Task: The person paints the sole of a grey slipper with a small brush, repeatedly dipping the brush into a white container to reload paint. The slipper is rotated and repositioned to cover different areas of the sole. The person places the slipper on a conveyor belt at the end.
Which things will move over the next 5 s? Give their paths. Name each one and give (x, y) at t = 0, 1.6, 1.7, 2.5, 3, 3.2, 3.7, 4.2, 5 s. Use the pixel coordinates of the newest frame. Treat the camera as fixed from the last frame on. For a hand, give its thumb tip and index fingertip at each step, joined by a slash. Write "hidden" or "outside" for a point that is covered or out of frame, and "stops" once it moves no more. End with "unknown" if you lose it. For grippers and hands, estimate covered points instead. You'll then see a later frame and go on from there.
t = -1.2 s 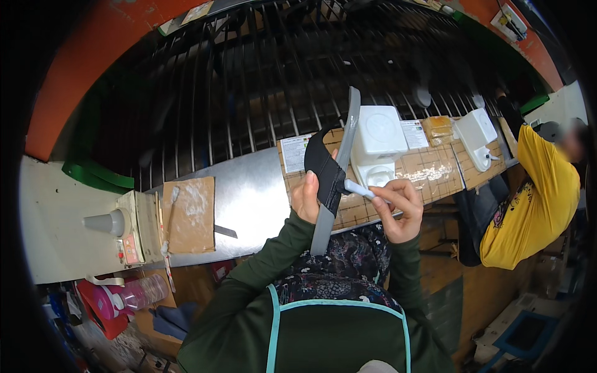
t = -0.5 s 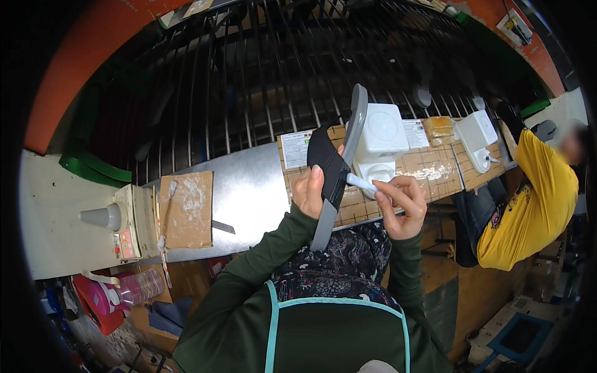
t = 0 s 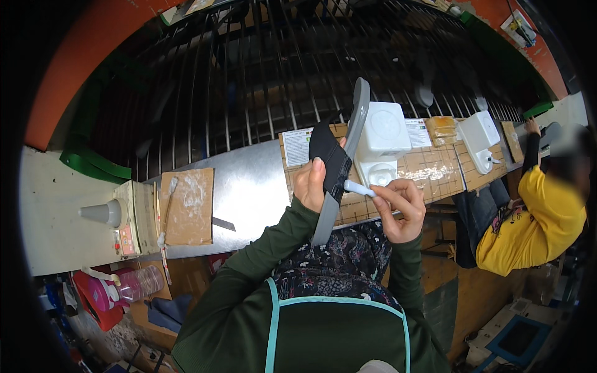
grey slipper with black strap: (340, 164) (332, 174) (329, 171) (325, 149) (327, 146) (328, 146) (328, 145) (323, 140) (328, 142)
left hand: (314, 159)/(335, 151) (328, 201)/(328, 160) (331, 200)/(327, 157) (338, 214)/(321, 130) (338, 219)/(329, 133) (338, 219)/(327, 132) (338, 215)/(324, 125) (334, 208)/(318, 118) (333, 213)/(327, 123)
right hand: (373, 200)/(375, 186) (382, 187)/(380, 176) (378, 194)/(375, 183) (378, 211)/(378, 200) (380, 204)/(382, 189) (380, 203)/(383, 188) (380, 202)/(382, 188) (381, 205)/(382, 192) (382, 197)/(384, 184)

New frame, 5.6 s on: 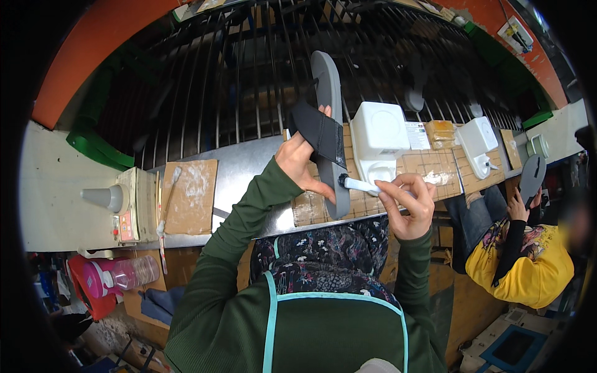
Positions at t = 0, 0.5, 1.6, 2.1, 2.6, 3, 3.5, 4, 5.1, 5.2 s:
grey slipper with black strap: (328, 136) (325, 134) (323, 121) (312, 112) (317, 115) (317, 115) (316, 113) (316, 112) (324, 122) (325, 124)
small pale blue brush: (369, 187) (370, 189) (374, 168) (359, 182) (364, 166) (362, 168) (363, 171) (366, 169) (369, 149) (368, 148)
left hand: (331, 205)/(327, 116) (329, 195)/(323, 109) (331, 145)/(318, 108) (319, 152)/(307, 94) (320, 172)/(316, 109) (321, 183)/(311, 91) (321, 179)/(311, 90) (326, 163)/(309, 88) (318, 121)/(323, 113) (314, 117)/(327, 118)
right hand: (380, 195)/(380, 182) (379, 198)/(379, 184) (383, 178)/(382, 162) (367, 189)/(365, 175) (374, 175)/(373, 161) (374, 177)/(371, 162) (374, 180)/(371, 165) (376, 178)/(373, 164) (381, 159)/(379, 141) (380, 158)/(377, 140)

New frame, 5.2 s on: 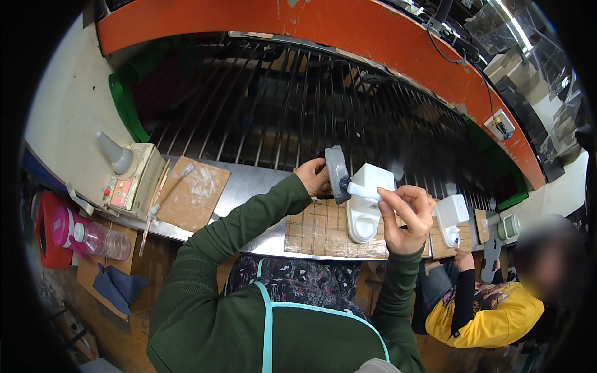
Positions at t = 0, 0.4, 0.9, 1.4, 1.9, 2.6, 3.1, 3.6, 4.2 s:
grey slipper with black strap: (336, 172) (332, 189) (335, 232) (351, 268) (351, 271) (348, 276) (347, 276) (344, 278) (342, 278)
small pale blue brush: (373, 194) (370, 198) (387, 232) (383, 251) (381, 247) (376, 249) (370, 251) (368, 255) (368, 260)
left hand: (332, 163)/(336, 168) (332, 181)/(343, 190) (342, 208)/(351, 223) (351, 239)/(356, 265) (348, 239)/(354, 271) (341, 237)/(350, 275) (340, 234)/(351, 279) (336, 235)/(349, 275) (335, 236)/(345, 279)
right hand: (378, 204)/(382, 189) (380, 210)/(383, 193) (391, 244)/(398, 232) (391, 259)/(394, 248) (386, 255)/(387, 243) (381, 255)/(383, 244) (375, 256)/(378, 246) (372, 259)/(375, 249) (371, 264)/(375, 254)

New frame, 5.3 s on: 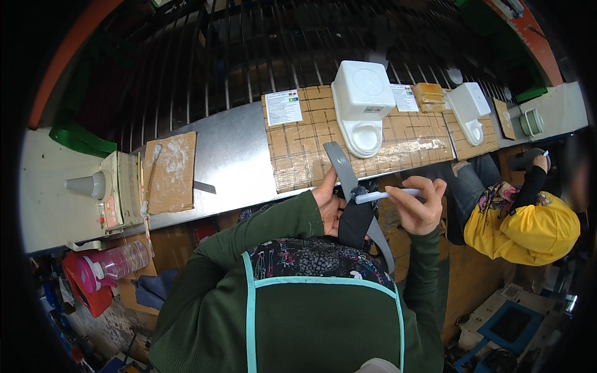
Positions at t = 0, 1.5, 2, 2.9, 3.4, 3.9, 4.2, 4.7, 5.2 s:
grey slipper with black strap: (358, 208) (360, 206) (359, 207) (360, 207) (359, 206) (352, 198) (337, 186) (303, 131) (269, 98)
small pale blue brush: (382, 195) (390, 169) (383, 177) (384, 184) (389, 197) (358, 166) (357, 145) (424, 178) (365, 175)
left hand: (332, 158)/(360, 212) (337, 160)/(362, 212) (336, 162)/(364, 210) (334, 161)/(363, 209) (335, 162)/(363, 207) (339, 172)/(362, 169) (315, 147)/(336, 129) (238, 100)/(273, 87) (250, 122)/(239, 98)
right hand: (391, 199)/(391, 187) (398, 174)/(397, 162) (393, 178)/(390, 166) (393, 187)/(390, 176) (400, 201)/(395, 190) (371, 166)/(367, 154) (370, 149)/(366, 135) (397, 185)/(379, 163) (327, 189)/(328, 158)

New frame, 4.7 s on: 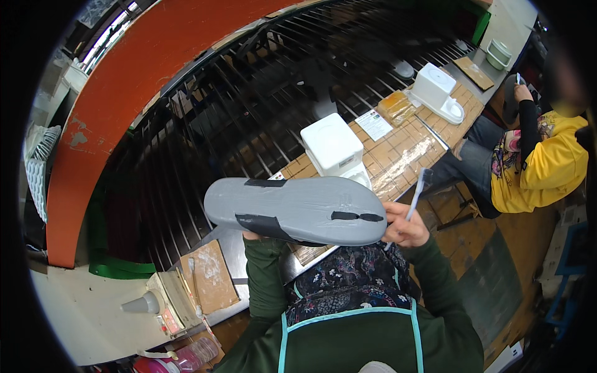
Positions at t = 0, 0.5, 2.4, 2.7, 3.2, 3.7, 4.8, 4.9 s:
grey slipper with black strap: (295, 212) (257, 196) (303, 193) (301, 193) (306, 193) stops
small pale blue brush: (416, 198) (363, 222) (342, 205) (333, 193) (329, 169) (333, 168) (338, 170) (338, 172)
left hand: (235, 207)/(258, 182) (252, 220)/(235, 204) (300, 214)/(291, 201) (306, 218)/(295, 205) (311, 224)/(299, 205) (307, 224)/(295, 206) stops
right hand: (393, 218)/(371, 206) (336, 249)/(327, 222) (351, 209)/(349, 199) (343, 198)/(341, 188) (341, 178)/(341, 166) (347, 174)/(343, 160) (351, 175)/(347, 162) (351, 177)/(346, 164)

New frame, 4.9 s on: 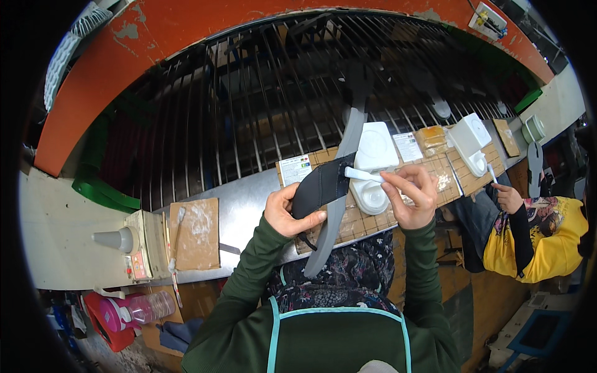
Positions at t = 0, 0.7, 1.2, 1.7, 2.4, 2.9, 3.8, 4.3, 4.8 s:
grey slipper with black strap: (334, 188) (329, 184) (327, 177) (326, 167) (324, 166) (321, 163) (317, 172) (300, 157) (300, 160)
small pale blue brush: (373, 177) (366, 188) (364, 193) (361, 196) (363, 189) (359, 203) (361, 187) (366, 221) (361, 208)
left hand: (324, 216)/(318, 191) (318, 210)/(313, 181) (314, 204)/(311, 176) (313, 187)/(307, 167) (315, 186)/(307, 165) (312, 181)/(305, 163) (302, 184)/(292, 149) (306, 178)/(283, 158) (315, 189)/(289, 165)
right hand: (383, 187)/(385, 173) (377, 194)/(377, 181) (374, 197)/(374, 184) (371, 201)/(370, 188) (375, 196)/(376, 182) (369, 207)/(369, 195) (365, 194)/(362, 184) (370, 229)/(370, 218) (368, 215)/(368, 205)

